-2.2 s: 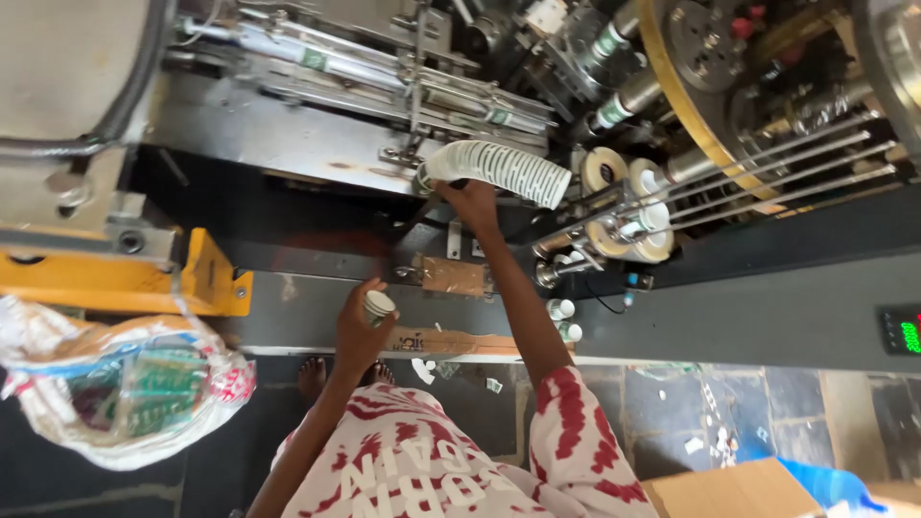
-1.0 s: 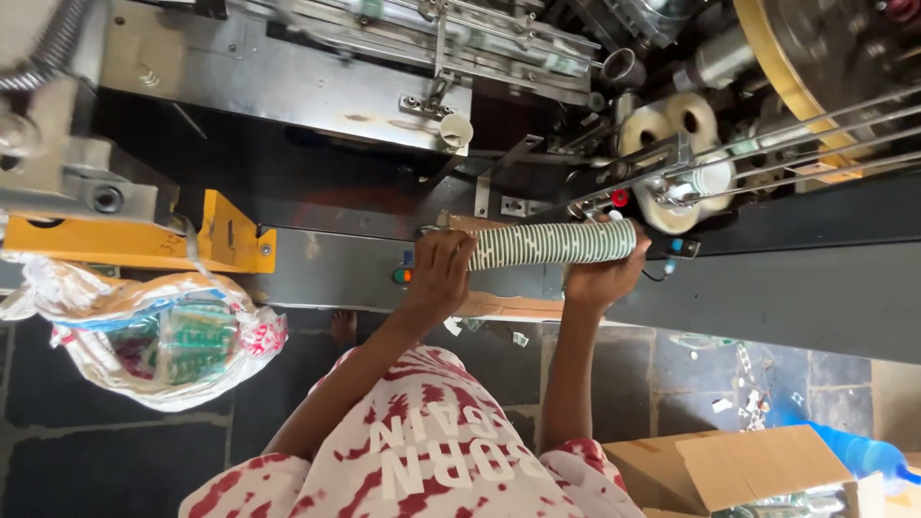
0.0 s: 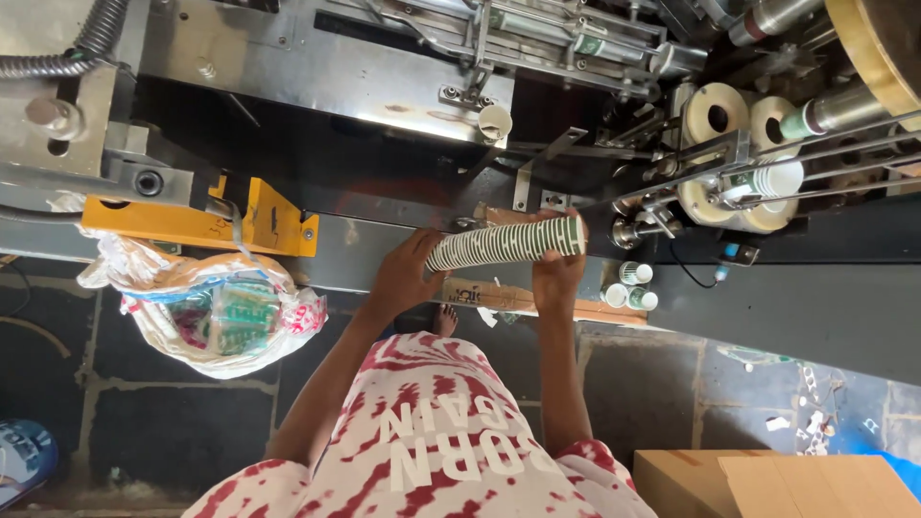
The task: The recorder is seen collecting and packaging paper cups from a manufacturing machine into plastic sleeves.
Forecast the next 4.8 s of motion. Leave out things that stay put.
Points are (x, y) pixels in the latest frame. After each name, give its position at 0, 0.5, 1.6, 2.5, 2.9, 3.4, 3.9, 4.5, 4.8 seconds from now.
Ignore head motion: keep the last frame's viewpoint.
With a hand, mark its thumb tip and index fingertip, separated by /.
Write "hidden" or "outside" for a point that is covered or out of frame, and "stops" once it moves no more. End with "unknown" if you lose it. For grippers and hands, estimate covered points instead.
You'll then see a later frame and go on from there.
long stack of paper cups: (507, 243) (516, 242) (557, 134) (372, 241) (359, 231) stops
clear plastic sleeve with green print: hidden hidden hidden hidden hidden (226, 301) (314, 321) (354, 315) (384, 303)
left hand: (441, 272)/(440, 235) (469, 279)/(460, 241) (450, 257)/(431, 223) (317, 239)/(326, 211) (249, 310)/(248, 311) (233, 322)/(230, 318) (328, 325)/(321, 325) (267, 321)/(279, 308) (267, 310)/(268, 300)
right hand: (546, 249)/(569, 215) (460, 278)/(478, 242) (480, 201)/(502, 152) (406, 260)/(415, 238) (511, 272)/(507, 269) (471, 267)/(469, 267) (328, 370)/(307, 317) (454, 284)/(449, 284) (514, 271)/(509, 269)

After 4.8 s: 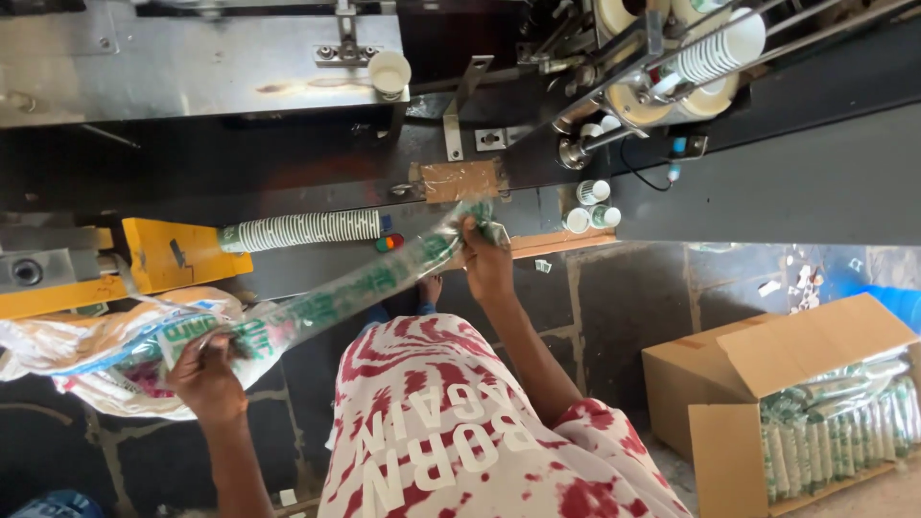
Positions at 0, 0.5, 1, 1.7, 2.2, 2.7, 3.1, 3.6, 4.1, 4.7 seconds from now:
clear plastic sleeve with green print: (345, 295) (426, 284) (436, 289) (388, 307) (309, 365) (386, 269) (467, 297) (415, 271) (409, 261) (457, 250)
crumpled clear plastic sleeve with green print: hidden hidden hidden (460, 204) (451, 161) (464, 168) stops
left hand: (227, 338)/(223, 328) (418, 302)/(402, 306) (271, 355)/(254, 351) (373, 297)/(373, 300) (268, 374)/(256, 364) (414, 306)/(403, 310) (444, 282)/(459, 275) (398, 257)/(415, 253) (397, 247)/(407, 245) (397, 252)/(407, 245)
right hand: (471, 221)/(467, 220) (410, 335)/(402, 286) (627, 231)/(629, 220) (393, 316)/(375, 286) (443, 196)/(443, 184) (421, 319)/(425, 294) (487, 281)/(488, 267) (588, 193)/(593, 189) (597, 177)/(602, 172) (556, 216)/(550, 203)

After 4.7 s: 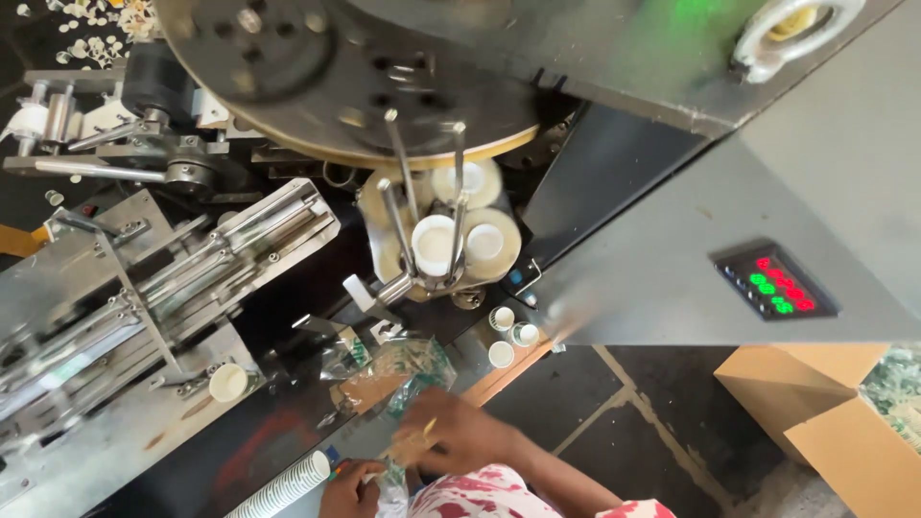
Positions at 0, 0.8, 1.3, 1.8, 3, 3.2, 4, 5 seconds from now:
long stack of paper cups: (283, 486) (283, 486) (283, 486) (319, 509) outside outside outside outside
clear plastic sleeve with green print: (391, 486) outside outside (281, 512) (282, 510) outside outside outside
left hand: (370, 484)/(378, 470) outside outside outside/(232, 505) outside outside outside outside
right hand: (413, 457)/(405, 443) outside outside outside/(315, 505) outside/(367, 498) outside outside (393, 510)/(392, 508)

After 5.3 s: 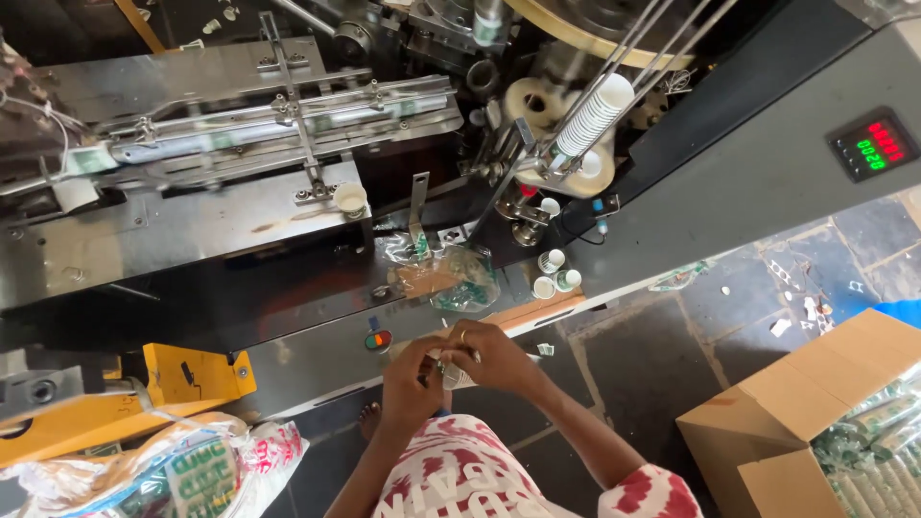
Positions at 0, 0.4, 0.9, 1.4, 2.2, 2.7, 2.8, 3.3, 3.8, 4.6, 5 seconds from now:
long stack of paper cups: (448, 377) (441, 378) (432, 385) (445, 395) (541, 393) (861, 447) hidden hidden hidden hidden hidden
clear plastic sleeve with green print: (448, 371) (441, 371) (432, 377) (441, 389) (528, 381) (848, 450) hidden hidden hidden hidden hidden
stack of green and white paper cups: (594, 117) (594, 117) (594, 117) (594, 117) (594, 117) (594, 117) (594, 117) (605, 99) (722, 11) (456, 287) (445, 408)
left hand: (439, 363)/(440, 346) (424, 370)/(432, 352) (423, 374)/(425, 365) (431, 382)/(434, 384) (517, 369)/(527, 370) (475, 392)/(476, 384) (482, 392)/(482, 385) (458, 401)/(453, 395) (430, 387)/(427, 377) (439, 347)/(411, 308) (438, 398)/(446, 356)
right hand: (447, 357)/(445, 354) (440, 358)/(446, 345) (433, 374)/(437, 366) (443, 395)/(438, 379) (519, 412)/(545, 368) (752, 424)/(764, 423) (706, 395)/(710, 390) (562, 152)/(593, 112) (684, 56)/outside (512, 246)/(496, 216) (493, 442)/(463, 412)

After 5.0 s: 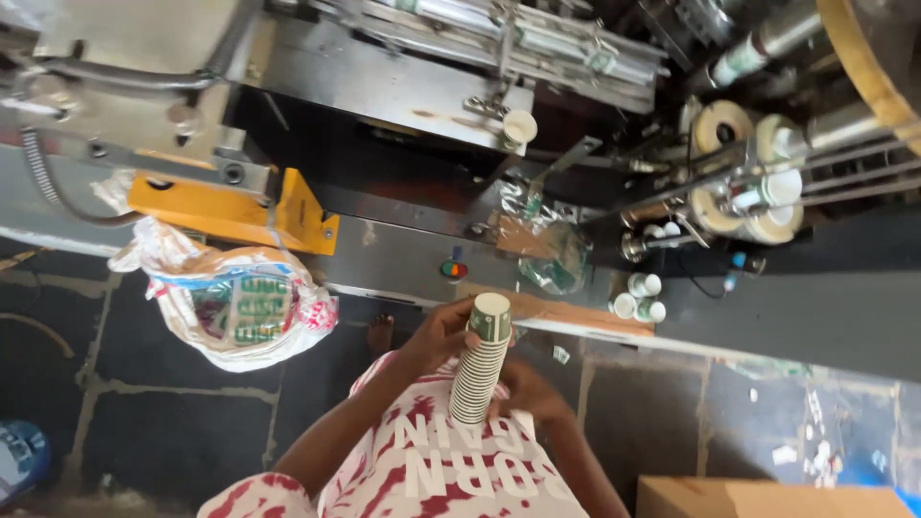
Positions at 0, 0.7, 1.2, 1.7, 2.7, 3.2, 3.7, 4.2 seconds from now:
stack of green and white paper cups: (481, 360) (486, 382) (473, 387) (467, 378) (455, 360) (457, 367) (466, 369) (479, 372)
green and white paper cup: hidden (578, 310) (495, 274) (493, 267) (493, 267) hidden hidden hidden
green and white paper cup: hidden hidden hidden hidden (499, 419) (489, 267) stops
left hand: (479, 348)/(498, 313) (474, 367)/(514, 361) (442, 369)/(494, 367) (442, 350)/(491, 356) (434, 321)/(472, 330) (436, 329)/(488, 343) (447, 336)/(495, 348) (461, 342)/(509, 356)
right hand: (489, 410)/(474, 368) (599, 332)/(585, 299) (483, 279)/(497, 271) (493, 277)/(511, 258) (533, 407)/(529, 391) (480, 271)/(492, 266) (507, 279)/(515, 259) (564, 274)/(586, 265)

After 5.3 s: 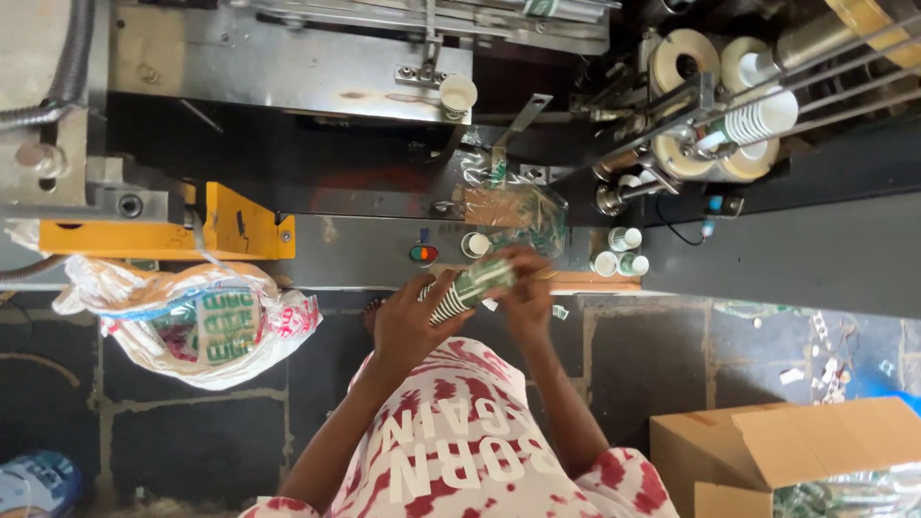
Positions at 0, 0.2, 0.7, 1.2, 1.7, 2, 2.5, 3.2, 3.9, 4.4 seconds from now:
stack of green and white paper cups: (450, 298) (448, 298) (444, 294) (438, 316) (435, 321) (436, 317) (443, 313) (450, 296) (441, 287) (440, 320)
green and white paper cup: (492, 275) (536, 233) (478, 253) (477, 252) hidden hidden hidden hidden hidden hidden
green and white paper cup: hidden hidden hidden (503, 253) (478, 251) (479, 256) (483, 257) hidden hidden hidden
green and white paper cup: hidden hidden hidden hidden hidden hidden (512, 237) (499, 251) hidden hidden
left hand: (465, 317)/(453, 269) (462, 314)/(441, 270) (459, 312)/(437, 271) (446, 303)/(454, 281) (413, 297)/(455, 286) (415, 294)/(457, 284) (451, 298)/(455, 284) (461, 301)/(449, 273) (456, 305)/(436, 267) (432, 301)/(457, 292)
right hand: (485, 291)/(509, 264) (531, 241)/(562, 229) (474, 271)/(489, 244) (515, 250)/(519, 240) (470, 249)/(490, 234) (468, 263)/(481, 247) (502, 241)/(525, 228) (487, 259)/(508, 238) (488, 271)/(505, 253) (476, 260)/(500, 243)

